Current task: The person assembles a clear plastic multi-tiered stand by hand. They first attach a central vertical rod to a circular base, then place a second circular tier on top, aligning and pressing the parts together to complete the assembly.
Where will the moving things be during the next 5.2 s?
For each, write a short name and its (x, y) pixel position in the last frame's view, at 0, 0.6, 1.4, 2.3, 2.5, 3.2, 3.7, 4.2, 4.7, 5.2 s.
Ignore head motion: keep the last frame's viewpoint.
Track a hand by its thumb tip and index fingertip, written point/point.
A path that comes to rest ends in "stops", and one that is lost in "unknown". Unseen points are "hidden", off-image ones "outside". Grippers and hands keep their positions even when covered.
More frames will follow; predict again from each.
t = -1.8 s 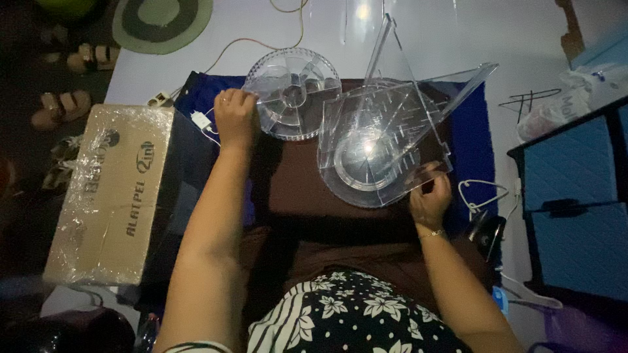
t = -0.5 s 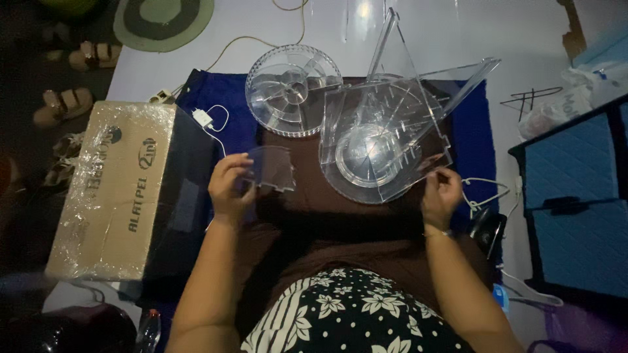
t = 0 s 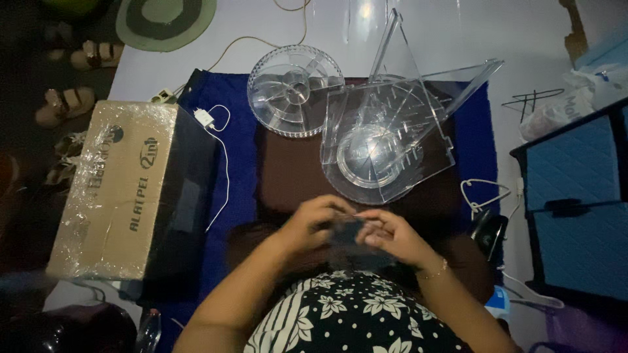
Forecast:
small clear fan-shaped shelf piece: (355, 244) (466, 179) (421, 178) (409, 168) stops
left hand: (335, 230)/(342, 224) (393, 202)/(377, 155) (356, 183)/(362, 159) (351, 187)/(361, 160) (351, 190)/(360, 162) (353, 191)/(357, 160) (367, 193)/(358, 137) (373, 188)/(369, 143) (376, 200)/(369, 143) (382, 200)/(376, 130)
right hand: (367, 240)/(357, 221) (474, 196)/(482, 194) (408, 186)/(405, 173) (406, 176)/(396, 167) (403, 180)/(395, 169) (400, 176)/(393, 167) stops

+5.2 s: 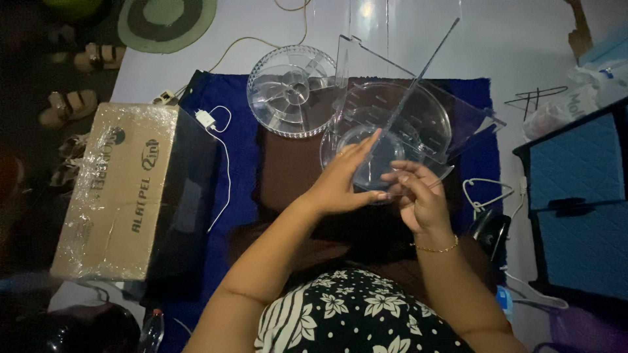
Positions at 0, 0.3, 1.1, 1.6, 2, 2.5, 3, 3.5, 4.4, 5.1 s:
small clear fan-shaped shelf piece: (286, 94) (286, 94) (286, 94) (286, 94) (286, 94) (286, 94) (286, 94) (285, 94) (290, 149) (334, 214)
left hand: (383, 200)/(377, 129) (383, 199)/(375, 132) (384, 200)/(376, 132) (379, 193)/(376, 134) (380, 192)/(375, 134) (388, 199)/(377, 137) (335, 151)/(325, 126) (259, 94)/(252, 100) (258, 129)/(261, 121) (322, 177)/(328, 160)
right hand: (403, 174)/(396, 165) (401, 175)/(393, 165) (454, 178)/(466, 170) (427, 188)/(446, 160) (426, 183)/(443, 158) (424, 189)/(464, 141) (452, 185)/(471, 160) (444, 187)/(449, 179) (431, 202)/(439, 190) (352, 224)/(350, 215)

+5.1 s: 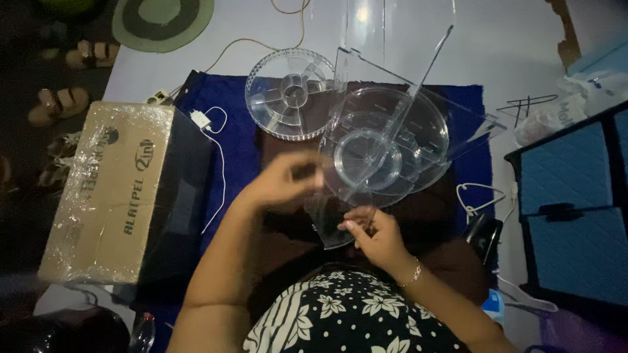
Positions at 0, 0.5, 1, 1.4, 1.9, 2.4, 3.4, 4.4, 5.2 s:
small clear fan-shaped shelf piece: (413, 171) (424, 166) (432, 120) (423, 108) (424, 108) (424, 108) (424, 108) hidden hidden
small clear fan-shaped shelf piece: (333, 216) (336, 228) (374, 202) (398, 170) (397, 165) (397, 163) (399, 162) (395, 162) (403, 160)
left hand: (320, 178)/(326, 161) (331, 122)/(331, 96) (341, 164)/(352, 145) (352, 167)/(359, 145) (355, 167)/(360, 152) (355, 169)/(360, 150) (361, 179)/(356, 146) (350, 178)/(350, 139) (355, 176)/(352, 139)
right hand: (350, 225)/(348, 216) (354, 232)/(348, 225) (388, 207)/(387, 193) (407, 184)/(412, 164) (403, 175)/(410, 156) (405, 173)/(416, 149) (418, 187)/(459, 165) (404, 189)/(425, 172) (460, 195)/(481, 178)

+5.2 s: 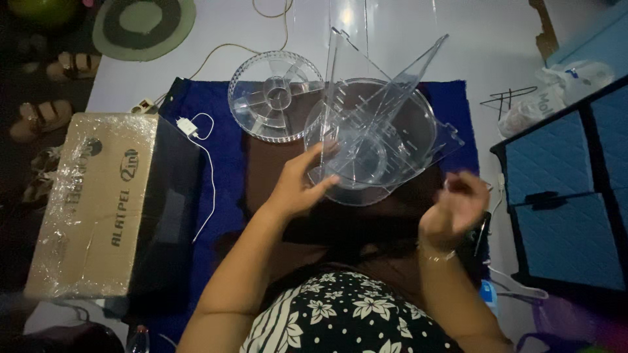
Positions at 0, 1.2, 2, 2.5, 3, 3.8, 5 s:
left hand: (338, 180)/(334, 142) (343, 169)/(347, 146) (359, 195)/(364, 149) (314, 158)/(296, 119) (326, 174)/(330, 150) (339, 190)/(349, 157) (312, 145)/(296, 108)
right hand: (443, 194)/(462, 176) (390, 182)/(385, 162) (416, 177)/(396, 167) (441, 170)/(434, 159) (371, 205)/(365, 192) (386, 189)/(377, 181) (425, 190)/(412, 198)

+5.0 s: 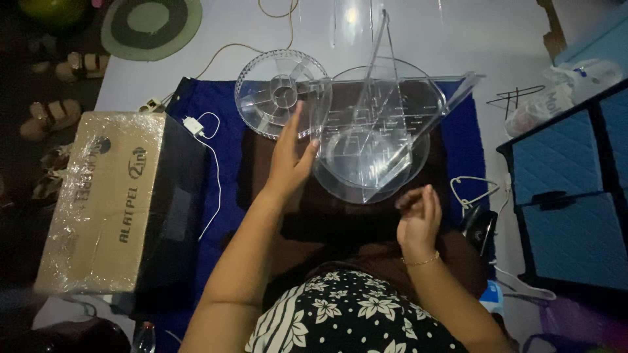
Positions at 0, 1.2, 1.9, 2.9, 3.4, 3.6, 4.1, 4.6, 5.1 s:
left hand: (316, 143)/(299, 106) (337, 180)/(346, 154) (371, 211)/(377, 178) (340, 181)/(346, 150) (350, 183)/(363, 153) (352, 187)/(366, 154) (341, 154)/(340, 117) (327, 158)/(336, 125) (328, 140)/(278, 90)
right hand: (429, 189)/(416, 196) (380, 188)/(374, 178) (436, 165)/(423, 157) (391, 186)/(385, 170) (400, 179)/(398, 162) (407, 179)/(409, 164) (425, 170)/(449, 146) (426, 163)/(420, 162) (400, 192)/(464, 135)

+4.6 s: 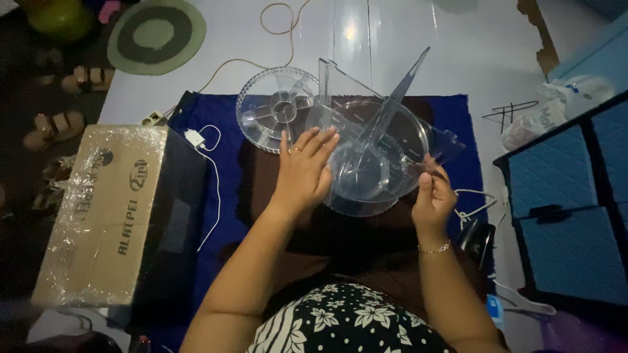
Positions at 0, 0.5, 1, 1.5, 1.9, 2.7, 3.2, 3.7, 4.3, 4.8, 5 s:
clear plastic rotating stand with crossed upright panels: (371, 146) (372, 146) (372, 143) (371, 144) (373, 144) (370, 143) (374, 141) (372, 142) (373, 140) (373, 139) (371, 133)
left hand: (327, 168)/(336, 135) (328, 150)/(280, 102) (358, 195)/(301, 112) (312, 164)/(299, 117) (314, 160)/(306, 110) (312, 158)/(300, 121) (328, 194)/(323, 182) (324, 191)/(319, 184) (324, 183)/(306, 149) (330, 196)/(332, 182) (323, 189)/(329, 174)
right hand: (424, 173)/(418, 172) (399, 202)/(461, 146) (386, 202)/(444, 142) (426, 229)/(446, 174) (448, 237)/(442, 194) (441, 182)/(435, 145) (389, 201)/(401, 185) (386, 200)/(407, 179) (358, 216)/(358, 206) (395, 188)/(402, 182) (390, 185)/(393, 180)

